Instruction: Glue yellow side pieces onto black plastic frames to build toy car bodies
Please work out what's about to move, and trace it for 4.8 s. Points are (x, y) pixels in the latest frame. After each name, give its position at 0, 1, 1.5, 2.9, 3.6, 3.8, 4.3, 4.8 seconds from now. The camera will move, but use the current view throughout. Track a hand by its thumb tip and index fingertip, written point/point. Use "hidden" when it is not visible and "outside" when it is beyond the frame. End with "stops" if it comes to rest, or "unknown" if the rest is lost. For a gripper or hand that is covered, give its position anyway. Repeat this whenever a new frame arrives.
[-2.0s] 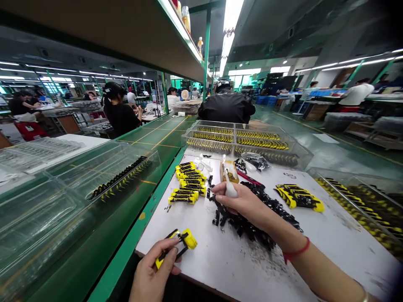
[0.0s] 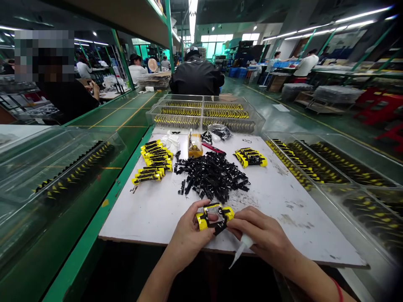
small white glue bottle: (244, 246) (235, 222) (230, 221) (239, 215) (236, 216) (236, 217) (239, 207) (236, 208)
left hand: (219, 229)/(211, 202) (207, 212)/(212, 204) (207, 212)/(215, 207) (216, 218)/(214, 205) stops
right hand: (237, 228)/(227, 227) (234, 222)/(227, 221) (233, 222)/(226, 220) (226, 216)/(227, 218) (227, 217)/(227, 218) (228, 218)/(228, 218) (226, 215)/(228, 211) (222, 216)/(223, 214)

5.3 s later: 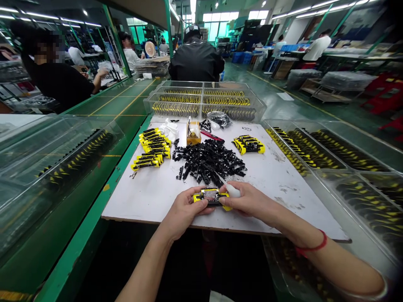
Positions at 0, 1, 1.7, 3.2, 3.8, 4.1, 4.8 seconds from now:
yellow and black toy car body: (212, 197) (211, 197) (215, 197) (208, 193) (206, 192) (203, 193) (190, 183)
small white glue bottle: (231, 190) (230, 189) (236, 190) (213, 171) (204, 169) (201, 169) (215, 158)
left hand: (211, 200)/(210, 188) (210, 199)/(208, 185) (201, 201)/(207, 189) unknown
right hand: (219, 198)/(220, 196) (219, 198)/(220, 196) (218, 197)/(221, 193) (208, 176)/(214, 180) (204, 174)/(210, 177) (201, 174)/(206, 176) (206, 157)/(208, 153)

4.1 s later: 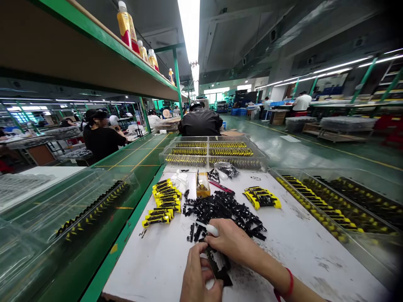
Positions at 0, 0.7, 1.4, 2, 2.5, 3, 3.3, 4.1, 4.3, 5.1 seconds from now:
yellow and black toy car body: (217, 265) (201, 248) (202, 250) (202, 252) (202, 251) (202, 251) (200, 250) stops
small white glue bottle: (212, 230) (224, 219) (217, 235) (216, 235) (216, 235) (214, 235) (223, 230) (222, 237) stops
left hand: (216, 284)/(209, 247) (206, 263)/(193, 239) (205, 266)/(193, 239) (205, 266)/(193, 239) (204, 265)/(193, 239) (205, 266)/(192, 239) (205, 265)/(193, 239) stops
right hand: (212, 237)/(218, 240) (214, 217)/(216, 211) (207, 231)/(209, 229) (205, 231)/(209, 229) (207, 230)/(210, 227) (205, 230)/(208, 228) (211, 224)/(215, 224) (212, 232)/(215, 232) stops

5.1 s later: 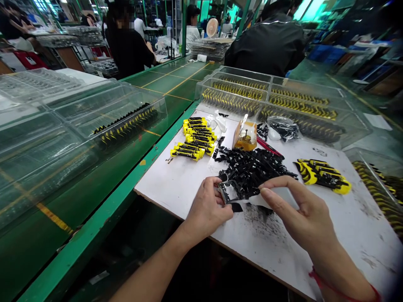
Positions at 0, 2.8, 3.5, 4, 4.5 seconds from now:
small white glue bottle: (277, 199) (252, 129) (296, 169) (281, 171) (299, 184)
thin metal pick tool: hidden (249, 119) (262, 169) (245, 175) (254, 189)
right hand: (262, 190)/(263, 191) (249, 130)/(246, 132) (267, 162)/(268, 162) (253, 166)/(256, 165) (267, 178)/(270, 177)

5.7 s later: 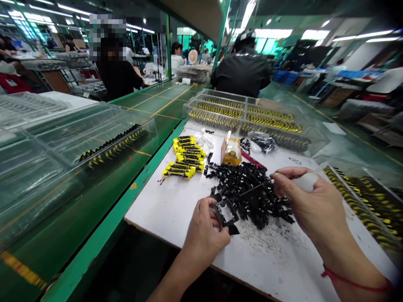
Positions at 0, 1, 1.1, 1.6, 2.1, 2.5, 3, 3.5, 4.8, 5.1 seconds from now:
yellow and black toy car body: (225, 215) (225, 217) (229, 217) (243, 220) (248, 229) (253, 236) (252, 234) (271, 236) (309, 197) (318, 209)
small white glue bottle: hidden (251, 181) (249, 199) (283, 224) (294, 246) (293, 254) (291, 253) (319, 256) (352, 206) (374, 214)
black plastic side strip: hidden hidden hidden (240, 226) (249, 235) (253, 242) (254, 240) (272, 241) hidden hidden
left hand: (224, 230)/(216, 203) (219, 228)/(219, 204) (219, 228)/(223, 203) (222, 225)/(234, 208) (235, 230)/(234, 219) (240, 236)/(236, 224) (240, 235)/(234, 218) (255, 234)/(236, 205) unknown

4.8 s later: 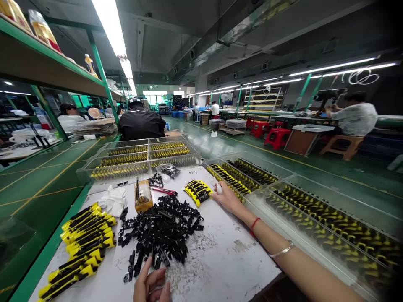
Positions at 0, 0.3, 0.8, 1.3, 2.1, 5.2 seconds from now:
yellow and black toy car body: (203, 197) (209, 203) (207, 205) (204, 199) (205, 195) hidden
yellow and black toy car body: (68, 283) (68, 283) (68, 283) hidden hidden (69, 291)
right hand: (211, 194)/(214, 187) (216, 193)/(218, 189) (214, 201)/(215, 197) (210, 194)/(212, 195) (213, 195)/(214, 194) unknown

